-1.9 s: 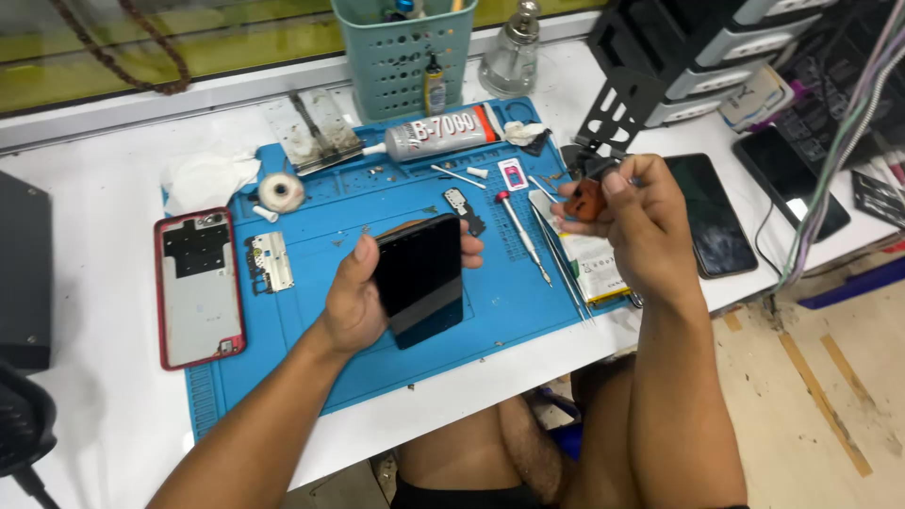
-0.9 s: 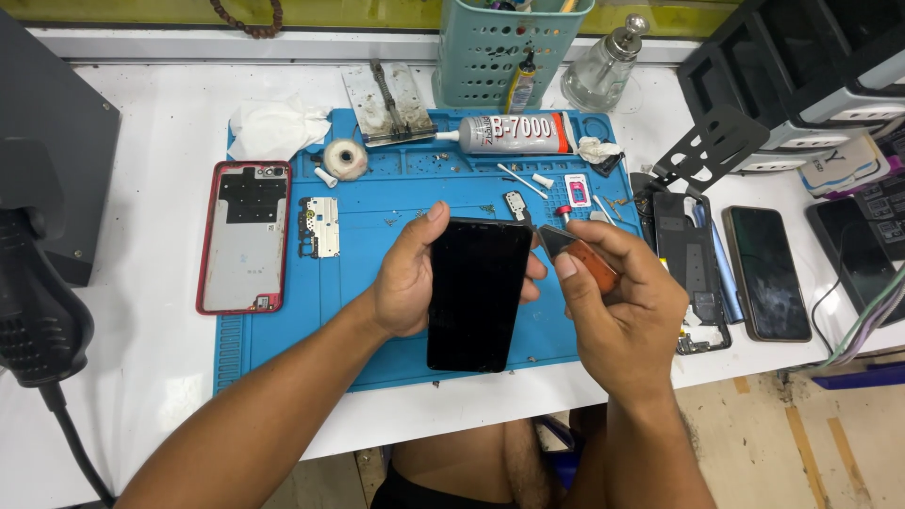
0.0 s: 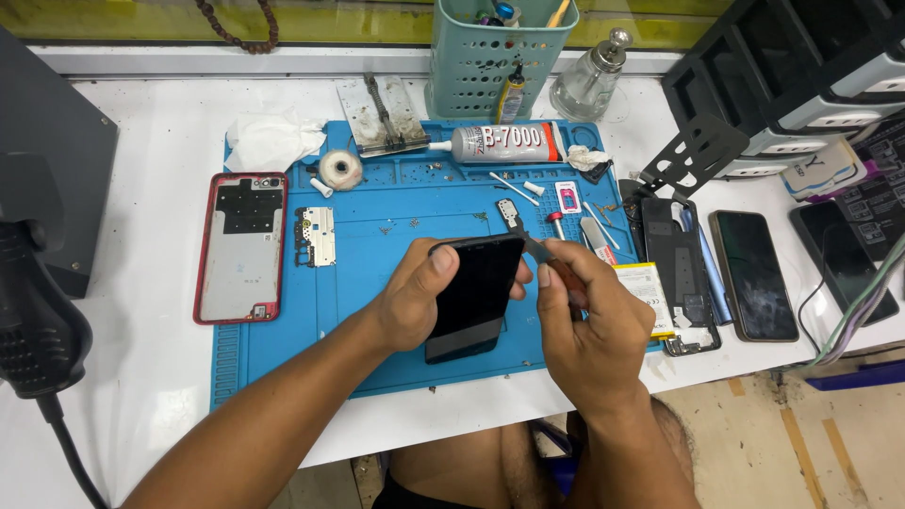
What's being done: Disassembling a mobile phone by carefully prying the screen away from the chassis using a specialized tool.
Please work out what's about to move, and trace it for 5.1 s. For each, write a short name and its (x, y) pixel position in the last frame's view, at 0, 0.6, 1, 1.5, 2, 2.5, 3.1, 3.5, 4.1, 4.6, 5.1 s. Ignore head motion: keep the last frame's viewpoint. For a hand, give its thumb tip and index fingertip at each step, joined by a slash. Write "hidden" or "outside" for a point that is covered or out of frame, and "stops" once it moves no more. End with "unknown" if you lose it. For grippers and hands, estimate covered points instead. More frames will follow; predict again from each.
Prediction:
black smartphone (screen and chassis): (472, 297) (474, 292) (476, 294) (487, 312) (492, 320) (495, 325) (478, 312) (470, 322) (463, 313) (491, 297) (484, 294)
orange-handled metal pry tool: (549, 260) (543, 259) (544, 265) (562, 303) (564, 318) (568, 326) (559, 310) (576, 310) (603, 310) (584, 292) (582, 302)
left hand: (457, 245)/(514, 298) (512, 309)/(527, 286) (513, 313)/(530, 292) (522, 336)/(542, 321) (524, 344)/(549, 328) (528, 350)/(549, 337) (518, 326)/(531, 315) (507, 329)/(512, 311) (491, 321)/(498, 299) (544, 331)/(492, 245) (535, 317)/(489, 277)
right hand: (551, 267)/(549, 244) (557, 281)/(549, 255) (563, 284)/(549, 262) (584, 320)/(568, 297) (592, 341)/(573, 319) (591, 346)/(573, 323) (593, 314)/(551, 300) (583, 333)/(550, 297) (621, 315)/(577, 288) (563, 291)/(554, 257) (560, 304)/(550, 283)

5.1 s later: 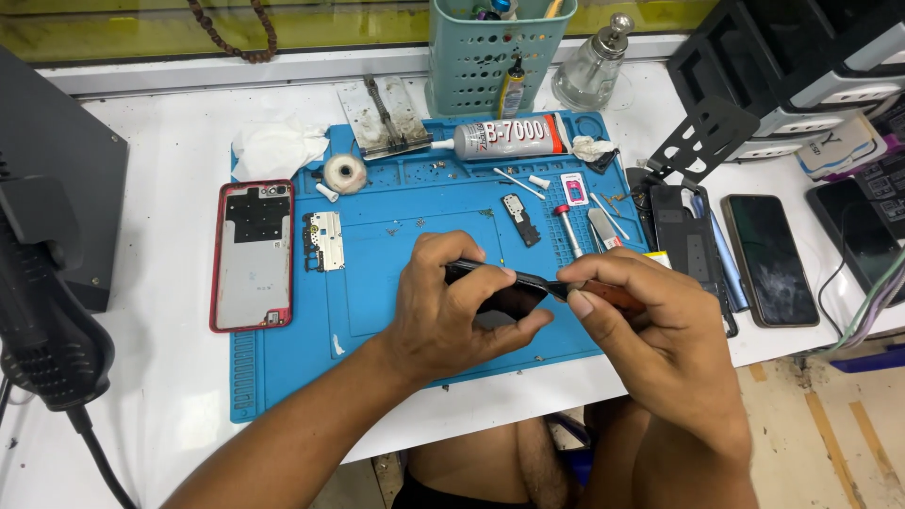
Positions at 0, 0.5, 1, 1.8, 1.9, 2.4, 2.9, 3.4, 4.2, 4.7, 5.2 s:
black smartphone (screen and chassis): (498, 290) (498, 288) (501, 283) (502, 291) (505, 294) (505, 297) (502, 290) (497, 289) (508, 282) (444, 280) (473, 286)
orange-handled metal pry tool: (597, 294) (595, 300) (595, 296) (574, 307) (560, 307) (553, 312) (582, 307) (587, 295) (575, 293) (556, 294) (558, 301)
left hand: (550, 311)/(502, 273) (546, 311)/(494, 280) (549, 310)/(492, 278) (546, 304)/(490, 280) (547, 302)/(491, 280) (542, 303)/(489, 285) (541, 301)/(491, 285) (551, 296)/(517, 295) (554, 292)/(517, 277) (469, 288)/(441, 276) (505, 290)/(468, 278)
right hand: (575, 298)/(563, 276) (574, 306)/(562, 284) (570, 299)/(559, 277) (568, 313)/(552, 288) (570, 319)/(554, 293) (569, 325)/(541, 293) (558, 310)/(539, 295) (564, 300)/(543, 281) (566, 297)/(558, 280) (558, 301)/(546, 281) (551, 311)/(542, 289)

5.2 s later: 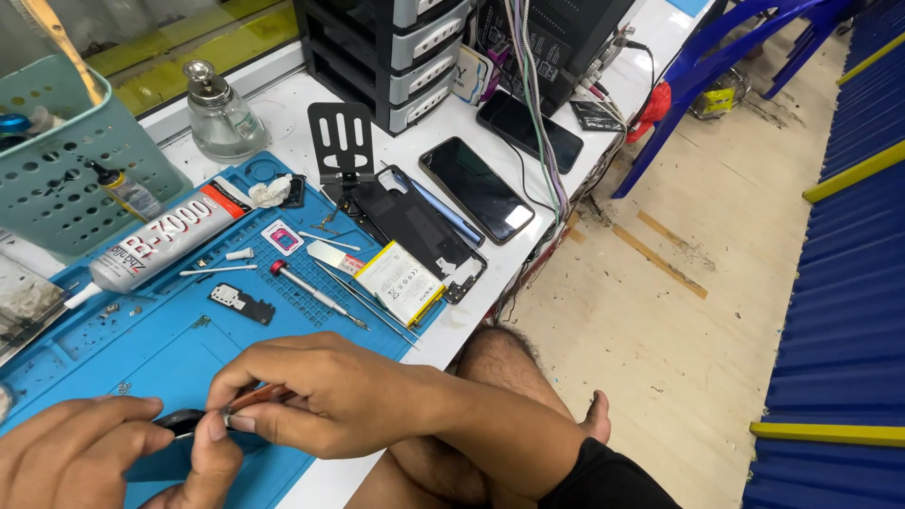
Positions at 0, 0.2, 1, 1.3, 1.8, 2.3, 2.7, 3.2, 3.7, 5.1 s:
black smartphone (screen and chassis): (170, 441) (168, 449) (140, 456) (141, 448) (178, 443) (209, 439) (195, 436) (199, 433) (174, 448) hidden
orange-handled metal pry tool: (254, 397) (256, 402) (365, 247) (338, 251) (323, 255) stops
left hand: (216, 413)/(159, 438) (220, 425)/(163, 440) (146, 404)/(126, 418) (156, 399)/(130, 415) (210, 434)/(153, 434) (241, 429)/(201, 442) (222, 438)/(197, 403) (196, 425)/(177, 412) (206, 406)/(159, 425) (179, 460)/(203, 447)
right hand: (239, 420)/(216, 408) (240, 427)/(219, 415) (354, 252)/(349, 248) (323, 268)/(333, 256) (369, 243)/(376, 188) (762, 132)/(819, 91) (390, 371)/(385, 342) (249, 419)/(230, 407) (242, 460)/(210, 419) (302, 422)/(290, 396)

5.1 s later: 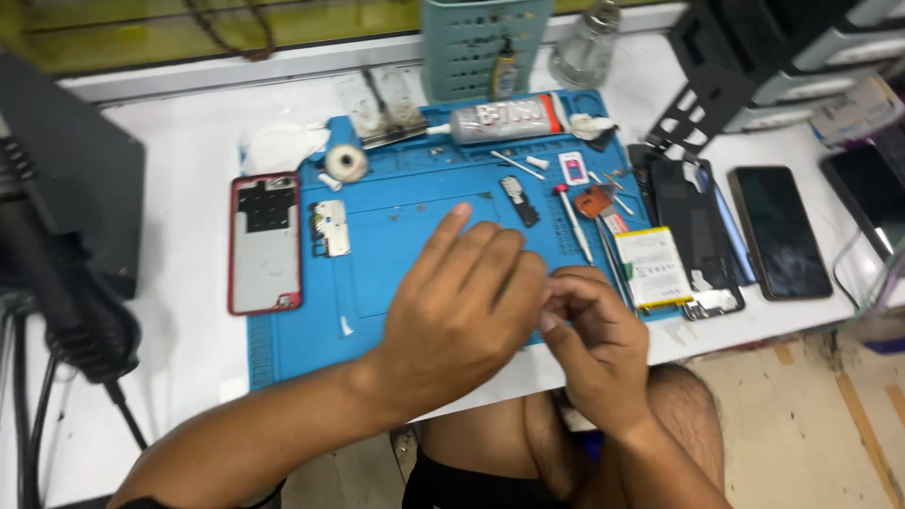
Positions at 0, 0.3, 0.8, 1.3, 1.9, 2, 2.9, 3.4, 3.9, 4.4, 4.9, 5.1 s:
black smartphone (screen and chassis): hidden (480, 264) (465, 250) (471, 259) (441, 258) (439, 256) (457, 257) (470, 260) (468, 262) stops
left hand: (529, 273)/(527, 277) (527, 278)/(531, 272) (520, 276)/(513, 264) (495, 252)/(485, 243) (459, 251)/(456, 229) (452, 247)/(453, 229) (457, 257)/(451, 241) (482, 262)/(471, 247) (471, 266)/(468, 250) (466, 265)/(467, 253) stops
right hand: (546, 314)/(548, 288) (567, 294)/(568, 277) (534, 289)/(530, 271) (525, 288)/(515, 270) (529, 278)/(522, 257) (521, 275)/(515, 253) (478, 265)/(481, 266) (482, 275)/(491, 283) (481, 275)/(498, 273) (480, 277)/(502, 276) stops

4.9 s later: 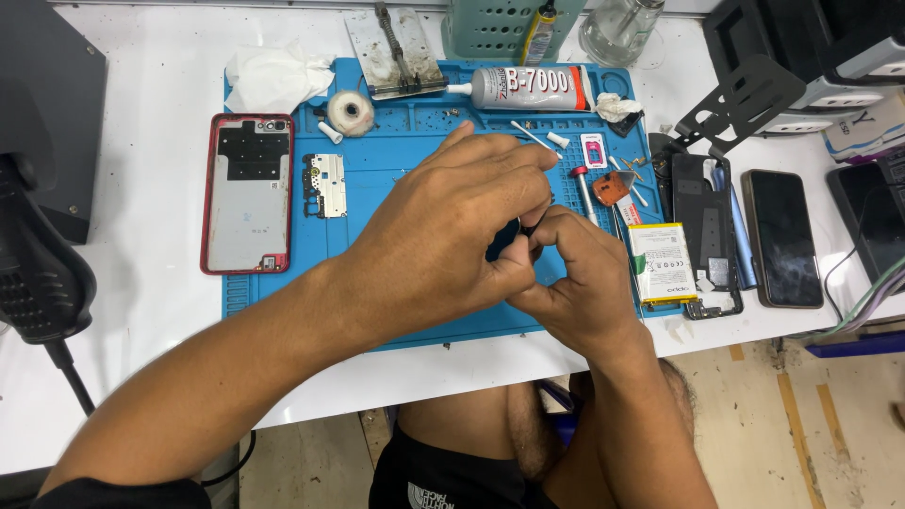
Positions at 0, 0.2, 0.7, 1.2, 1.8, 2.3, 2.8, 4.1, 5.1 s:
black smartphone (screen and chassis): (505, 239) (504, 240) (509, 234) (499, 227) (504, 240) (504, 248) (506, 251) (555, 231) (553, 228)
left hand: (510, 242)/(522, 229) (509, 241)/(522, 231) (517, 232)/(524, 222) (519, 230)/(521, 206) (510, 231)/(521, 224) (511, 240)/(528, 233) (512, 247)/(525, 245) (540, 297)/(565, 154) (537, 277)/(548, 154)
right hand: (506, 257)/(537, 255) (505, 259)/(537, 254) (516, 248)/(533, 259) (523, 248)/(520, 236) (514, 260)/(533, 259) (512, 266)/(539, 263) (513, 265)/(533, 264) (529, 286)/(570, 192) (537, 276)/(556, 190)

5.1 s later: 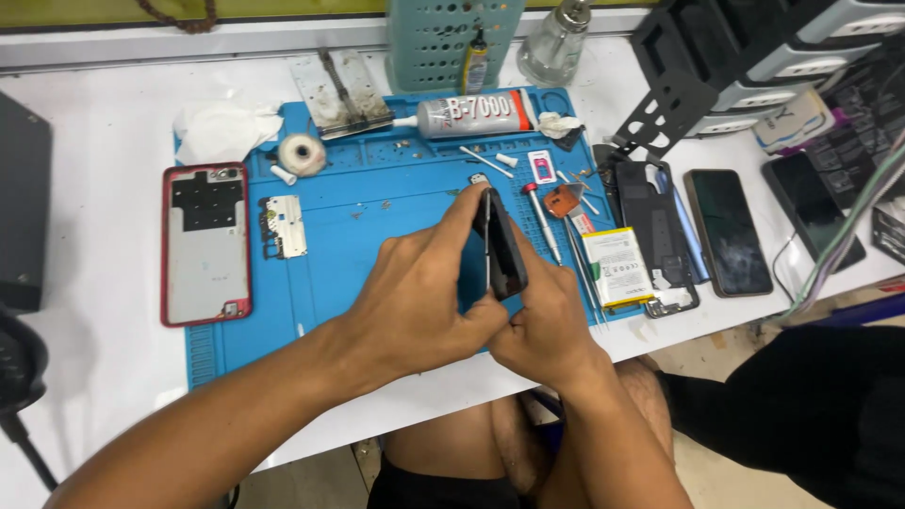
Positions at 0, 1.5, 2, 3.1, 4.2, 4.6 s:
black smartphone (screen and chassis): (498, 247) (500, 256) (496, 269) (505, 263) (485, 265) (483, 268)
left hand: (486, 297)/(484, 180) (488, 308)/(493, 194) (491, 313)/(502, 205) (484, 296)/(510, 202) (490, 274)/(496, 218) (494, 278)/(488, 223)
right hand: (491, 294)/(498, 211) (495, 337)/(493, 219) (550, 334)/(521, 233) (528, 269)/(501, 219) (529, 269)/(502, 224) (524, 272)/(497, 227)

